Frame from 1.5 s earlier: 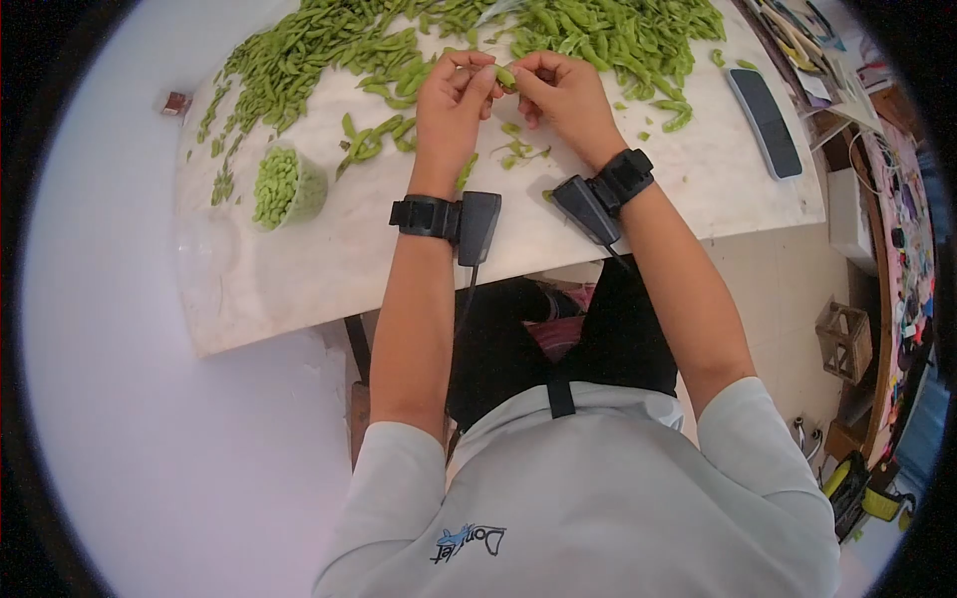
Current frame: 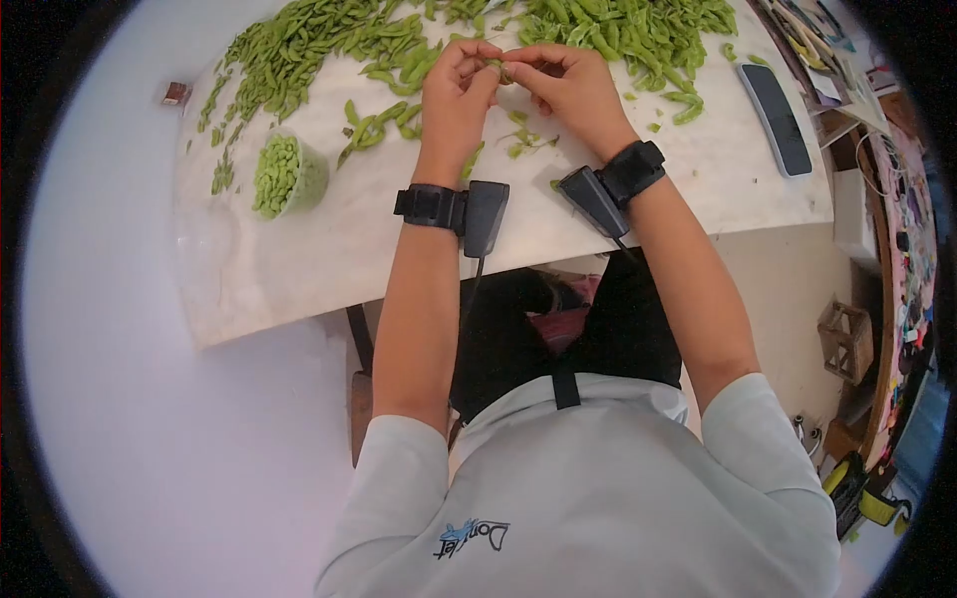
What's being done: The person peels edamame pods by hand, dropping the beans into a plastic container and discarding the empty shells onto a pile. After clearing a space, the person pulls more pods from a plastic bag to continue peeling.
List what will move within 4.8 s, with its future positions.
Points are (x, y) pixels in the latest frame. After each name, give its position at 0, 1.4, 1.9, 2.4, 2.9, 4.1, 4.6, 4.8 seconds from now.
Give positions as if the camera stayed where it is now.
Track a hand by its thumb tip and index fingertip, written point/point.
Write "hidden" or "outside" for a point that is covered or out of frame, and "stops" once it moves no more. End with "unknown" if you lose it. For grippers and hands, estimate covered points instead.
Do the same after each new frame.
green edamame pod: (498, 70) (516, 64) (524, 67) (515, 60) stops
left hand: (492, 70)/(499, 56) (508, 63)/(504, 51) (517, 71)/(509, 63) (460, 41)/(460, 38) (277, 137)/(271, 132) (498, 41)/(501, 71) (498, 48)/(500, 74) (504, 48)/(503, 74)
right hand: (510, 70)/(505, 66) (524, 57)/(521, 64) (529, 59)/(520, 52) (530, 57)/(524, 54) (529, 58)/(520, 53) (521, 58)/(519, 51) (514, 65)/(513, 61) (519, 59)/(516, 62)

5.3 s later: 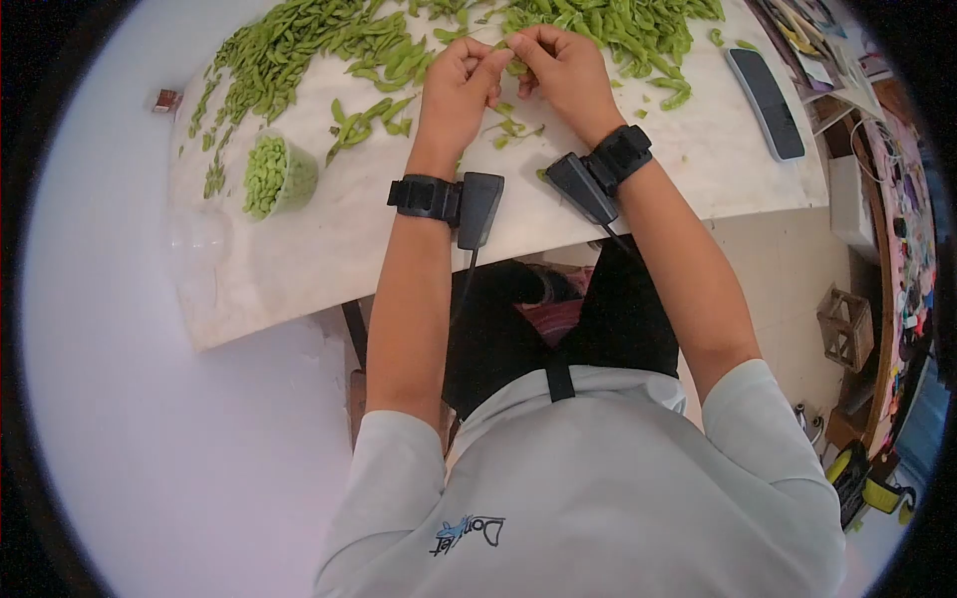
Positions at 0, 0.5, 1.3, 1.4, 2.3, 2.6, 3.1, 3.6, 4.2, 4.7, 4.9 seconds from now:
green edamame pod: (504, 49) (513, 43) (520, 40) (526, 37) (527, 28) hidden hidden hidden hidden hidden hidden
left hand: (506, 55)/(499, 64) (505, 59)/(498, 47) (501, 56)/(496, 45) (504, 52)/(495, 42) (257, 140)/(243, 129) (259, 154)/(247, 131) outside outside outside outside outside
right hand: (513, 42)/(511, 58) (523, 30)/(515, 41) (534, 30)/(521, 40) (540, 32)/(527, 40) (546, 22)/(530, 25) (563, 28)/(532, 39) (540, 20)/(535, 58) (526, 27)/(524, 56) stops

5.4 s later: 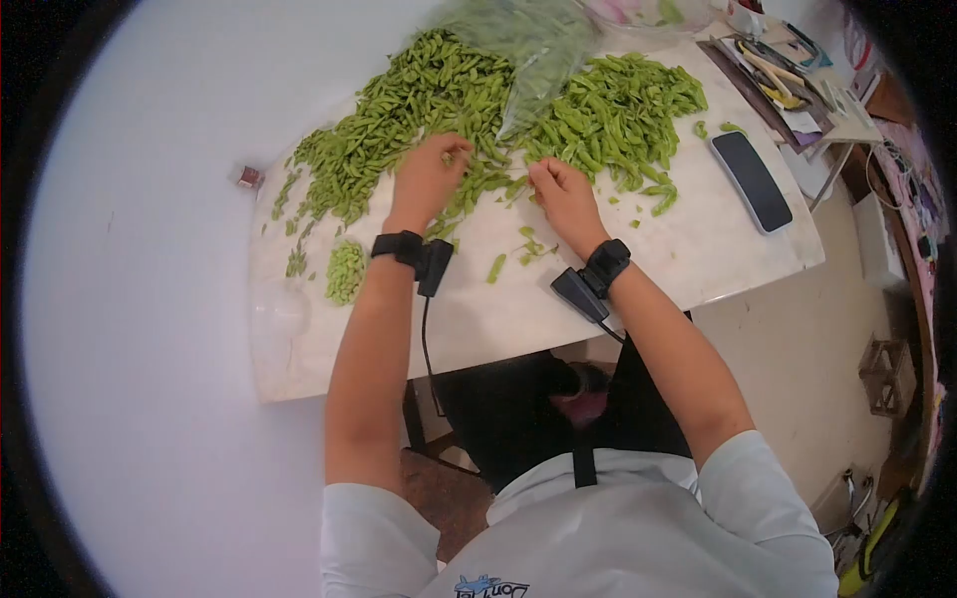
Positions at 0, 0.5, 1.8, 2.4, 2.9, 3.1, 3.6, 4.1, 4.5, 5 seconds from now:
green edamame pod: hidden hidden (502, 177) (497, 192) (507, 198) (501, 182) (501, 187) (506, 176) stops
left hand: (467, 161)/(466, 148) (478, 178)/(474, 164) (493, 175)/(488, 168) (495, 188)/(501, 184) (495, 189)/(512, 186) (495, 180)/(506, 175) (489, 180)/(493, 183) (498, 183)/(506, 165) (505, 184)/(511, 175) (507, 191)/(512, 178)
right hand: (533, 168)/(534, 187) (533, 169)/(532, 187) (518, 175)/(521, 200) (511, 193)/(519, 209) (509, 200)/(516, 217) (517, 183)/(520, 200) (513, 194)/(512, 216) (521, 179)/(526, 209) (518, 183)/(522, 211) (517, 187)/(525, 208)

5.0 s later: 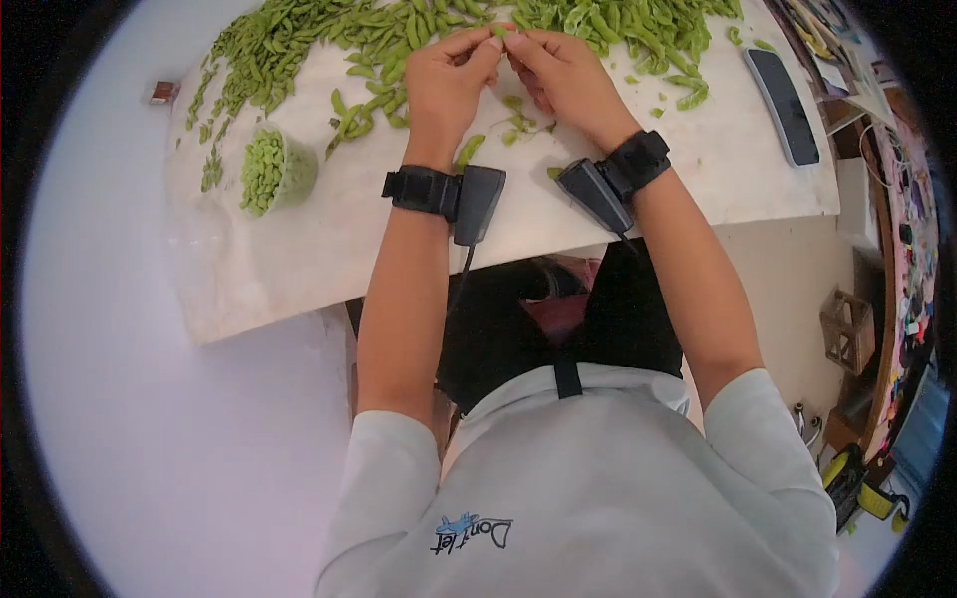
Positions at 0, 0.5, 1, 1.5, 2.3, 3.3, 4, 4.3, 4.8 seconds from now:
green edamame pod: (499, 33) (500, 34) (501, 35) (511, 42) (517, 41) (512, 37) stops

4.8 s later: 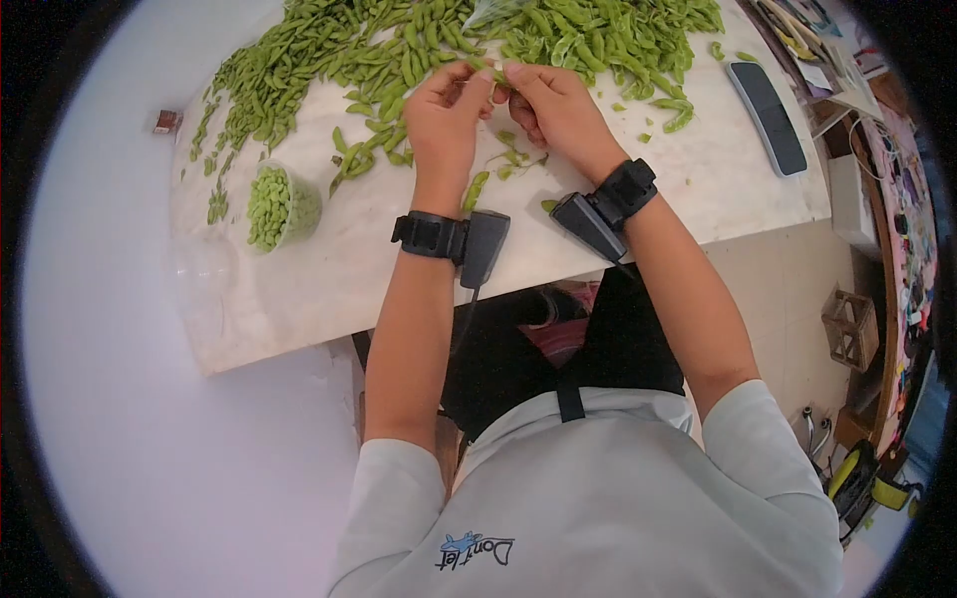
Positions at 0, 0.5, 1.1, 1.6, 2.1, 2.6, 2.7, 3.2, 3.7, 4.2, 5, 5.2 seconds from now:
left hand: (486, 73)/(490, 71) (484, 75)/(492, 67) (486, 79)/(499, 73) (488, 78)/(497, 77) (482, 84)/(491, 67) (485, 89)/(493, 67) (486, 86)/(494, 65) (488, 77)/(502, 64) (490, 69)/(500, 69) (504, 79)/(482, 54) (506, 84)/(500, 65) (495, 80)/(485, 70)

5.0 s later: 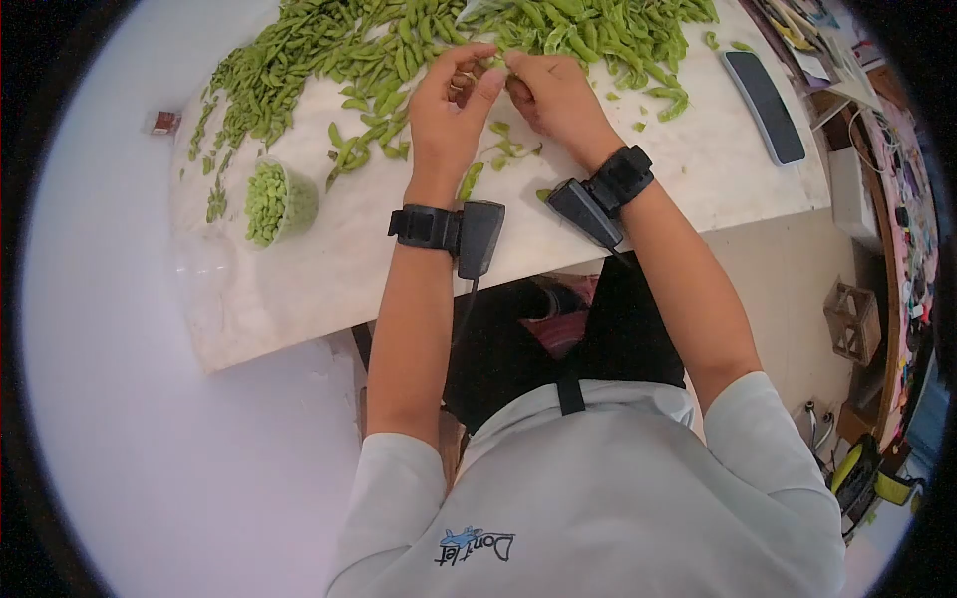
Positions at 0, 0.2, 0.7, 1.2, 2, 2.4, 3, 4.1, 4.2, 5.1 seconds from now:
green edamame pod: (498, 63) (495, 71) (497, 66) (502, 76) (486, 80) (495, 65) (492, 68) (495, 62) (493, 59) (502, 65)
shelled edamame beans: hidden hidden hidden (494, 72) (459, 65) (390, 61) (245, 192) hidden hidden hidden
left hand: (498, 75)/(492, 57) (486, 72)/(477, 62) (503, 82)/(491, 51) (496, 82)/(490, 65) (465, 72)/(466, 64) (397, 65)/(401, 67) (246, 191)/(242, 189) (257, 195)/(263, 169) (299, 144)/(305, 121) (495, 67)/(498, 60)
right hand: (510, 56)/(524, 104) (500, 69)/(521, 109) (510, 63)/(522, 105) (511, 74)/(525, 106) (498, 81)/(515, 113) (512, 63)/(527, 103) (509, 66)/(526, 107) (510, 56)/(526, 99) (510, 53)/(524, 96) (519, 49)/(541, 97)

